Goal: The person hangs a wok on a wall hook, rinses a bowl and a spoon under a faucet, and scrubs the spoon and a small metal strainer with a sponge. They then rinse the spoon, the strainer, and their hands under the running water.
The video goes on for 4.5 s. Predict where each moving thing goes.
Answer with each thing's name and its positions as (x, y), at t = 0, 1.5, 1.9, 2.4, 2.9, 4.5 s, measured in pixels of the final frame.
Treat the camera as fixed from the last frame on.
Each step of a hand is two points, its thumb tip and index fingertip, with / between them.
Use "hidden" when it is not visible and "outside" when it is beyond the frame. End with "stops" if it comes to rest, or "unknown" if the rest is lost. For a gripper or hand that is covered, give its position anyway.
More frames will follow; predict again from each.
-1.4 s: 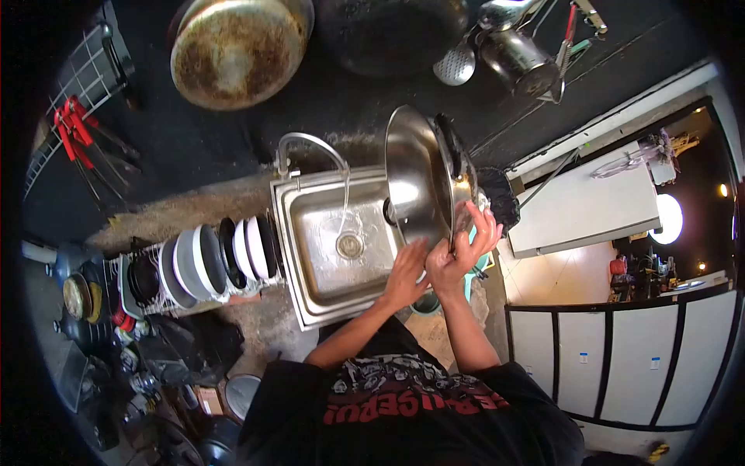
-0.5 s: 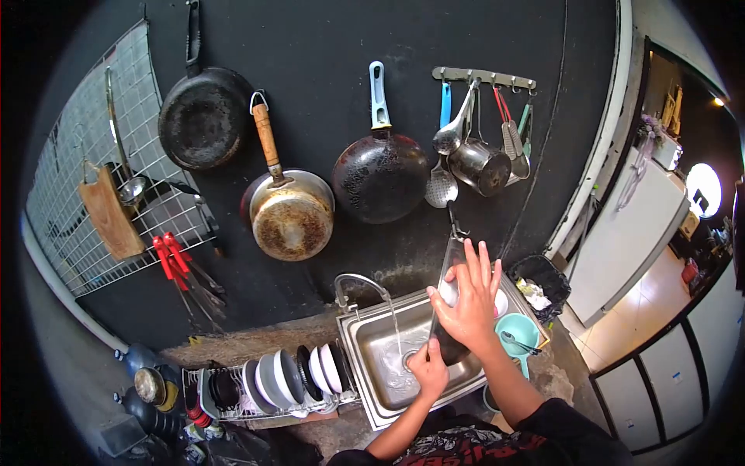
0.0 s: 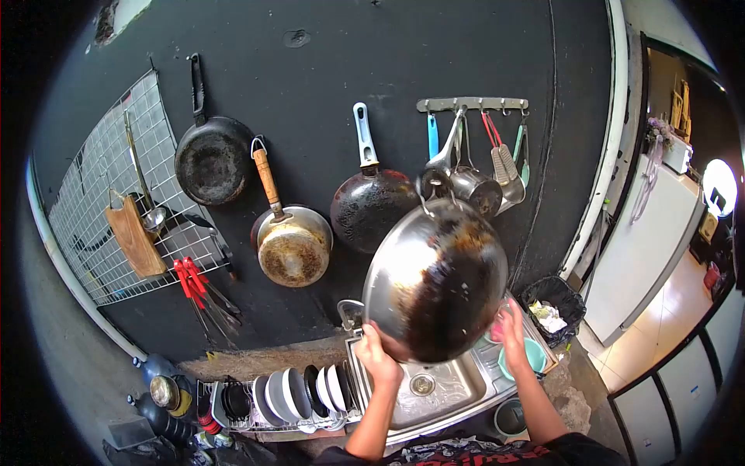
large steel wok: (435, 280) (397, 91) (396, 92) (397, 92) (386, 108) (386, 108)
left hand: (363, 327)/(385, 340) (310, 101)/(328, 102) (312, 102)/(329, 102) (317, 104)/(335, 105) (311, 134)/(319, 135) (351, 318)/(356, 321)
right hand: (503, 321)/(511, 303) (480, 179)/(475, 182) (464, 227)/(461, 227) (459, 247)/(456, 249) (426, 301)/(423, 304) (407, 362)/(410, 360)

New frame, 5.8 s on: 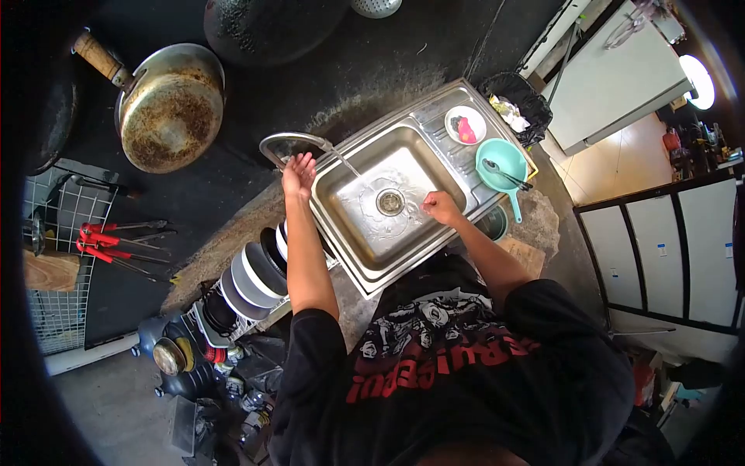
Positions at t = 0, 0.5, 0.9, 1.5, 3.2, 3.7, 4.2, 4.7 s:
teal plastic bowl with handle: (502, 165) (502, 165) (502, 165) (502, 165) (502, 165) (502, 165) (502, 154) (468, 165)
metal spoon: (503, 174) (503, 174) (503, 174) (503, 174) (503, 174) (503, 174) (496, 169) (480, 173)
left hand: (292, 157)/(301, 156) (294, 164)/(310, 173) (292, 160)/(298, 162) (295, 156)/(303, 159) unknown
right hand: (421, 207)/(425, 208) (425, 209)/(425, 209) (412, 195)/(413, 198) (409, 214)/(409, 207) unknown

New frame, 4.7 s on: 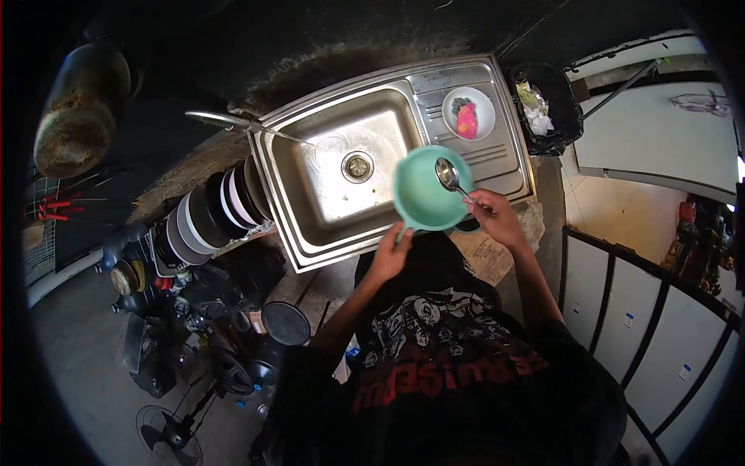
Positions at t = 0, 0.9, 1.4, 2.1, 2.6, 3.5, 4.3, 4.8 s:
teal plastic bowl with handle: (432, 189) (324, 141) (333, 169) (352, 183) (344, 177) (369, 166) (354, 159) (351, 166)
metal spoon: (456, 186) (475, 167) (477, 173) stops
pink sponge: (467, 120) (467, 120) (468, 116) (455, 117) (470, 139) (352, 180) (370, 170) (377, 149)
left hand: (410, 231)/(412, 229) (309, 180)/(319, 191) (334, 198)/(334, 212) (356, 227)/(354, 226) (358, 224)/(359, 225) (360, 221)/(359, 235) (351, 217)/(360, 235) (353, 225)/(346, 223)
right hand: (470, 204)/(468, 199) (479, 182)/(481, 179) (465, 120)/(472, 103) (459, 123)/(460, 119) (474, 127)/(466, 125) (349, 190)/(329, 179) (371, 210)/(367, 187) (367, 142)/(355, 148)

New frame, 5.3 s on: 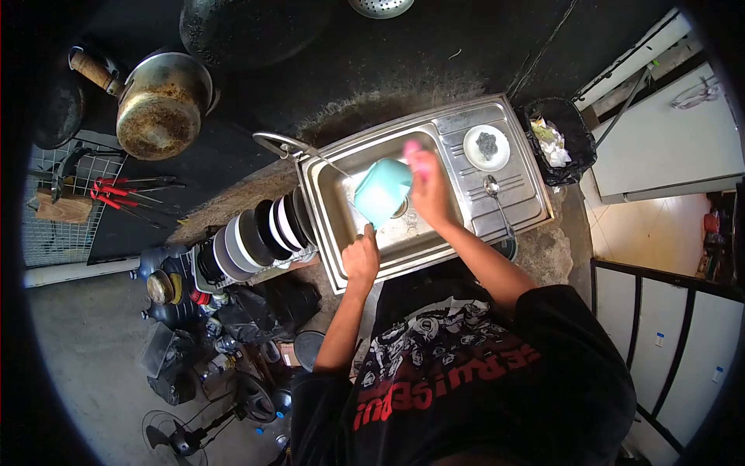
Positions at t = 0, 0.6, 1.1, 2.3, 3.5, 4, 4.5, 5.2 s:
teal plastic bowl with handle: (382, 192) (398, 180) (404, 167) (410, 180) (397, 198) (378, 182) (373, 185) (386, 202)
pink sponge: (416, 157) (380, 206) hidden (394, 195) (397, 174) (374, 202) (371, 211) hidden
left hand: (371, 237)/(367, 235) (382, 230)/(376, 234) (396, 218)/(395, 229) (407, 230)/(405, 222) (401, 246)/(397, 245) (379, 231)/(380, 238) (374, 236)/(375, 243) (393, 251)/(385, 253)
right hand: (420, 170)/(417, 160) (395, 217)/(381, 213) (429, 169)/(409, 169) (396, 190)/(389, 182) (394, 182)/(378, 178) (374, 212)/(374, 201) (384, 212)/(373, 206) (406, 162)/(382, 172)

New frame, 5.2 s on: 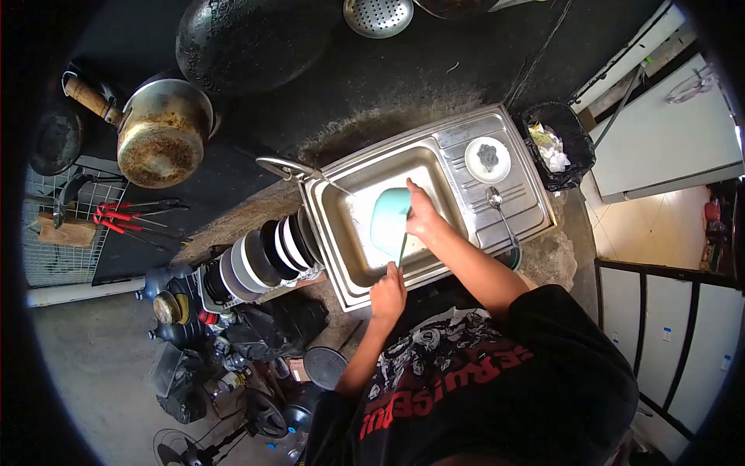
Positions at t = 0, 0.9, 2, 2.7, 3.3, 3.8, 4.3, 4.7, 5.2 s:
teal plastic bowl with handle: (391, 220) (352, 188) (338, 190) (362, 198) (362, 200) (366, 185) (371, 180) (383, 195) (352, 203)
left hand: (400, 269)/(393, 271) (357, 225)/(363, 247) (347, 222)/(355, 237) (369, 227)/(375, 238) (369, 233)/(371, 242) (369, 223)/(366, 232) (372, 209)/(372, 208) (369, 219)/(386, 227) (359, 221)/(376, 231)
right hand: (410, 180)/(386, 191) (490, 158)/(496, 149) (302, 175)/(305, 188) (363, 201)/(361, 196) (356, 212)/(352, 208) (382, 203)/(381, 207) (385, 207)/(403, 177) (377, 209)/(393, 177) (354, 222)/(341, 199)

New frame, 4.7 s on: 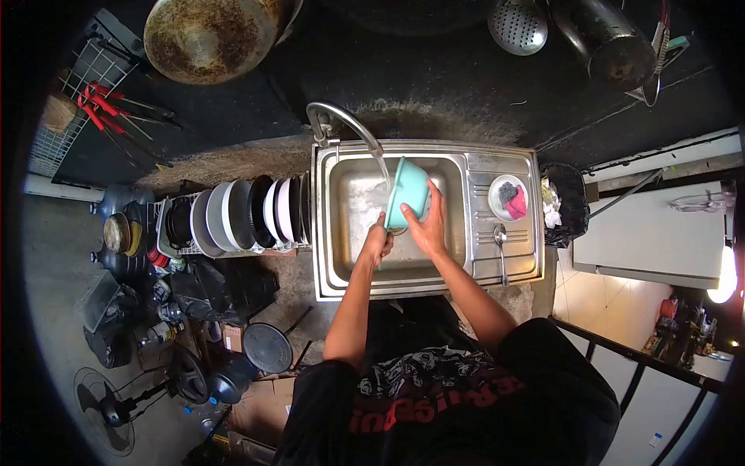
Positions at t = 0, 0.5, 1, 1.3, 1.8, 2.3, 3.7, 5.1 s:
teal plastic bowl with handle: (407, 195) (371, 190) (385, 184) (379, 195) (377, 183) (416, 190) (371, 209) (391, 191)
left hand: (379, 213)/(392, 227) (370, 212)/(387, 228) (374, 209)/(361, 215) (371, 220)/(360, 223) (363, 221)/(361, 216) (381, 202)/(376, 189) (376, 232)/(390, 258) (355, 197)/(366, 197)
right hand: (403, 208)/(430, 182) (375, 213)/(372, 184) (428, 177)/(411, 176) (422, 174)/(419, 177) (396, 162)/(381, 160) (453, 190)/(433, 181) (398, 161)/(409, 152) (408, 242)/(410, 220)

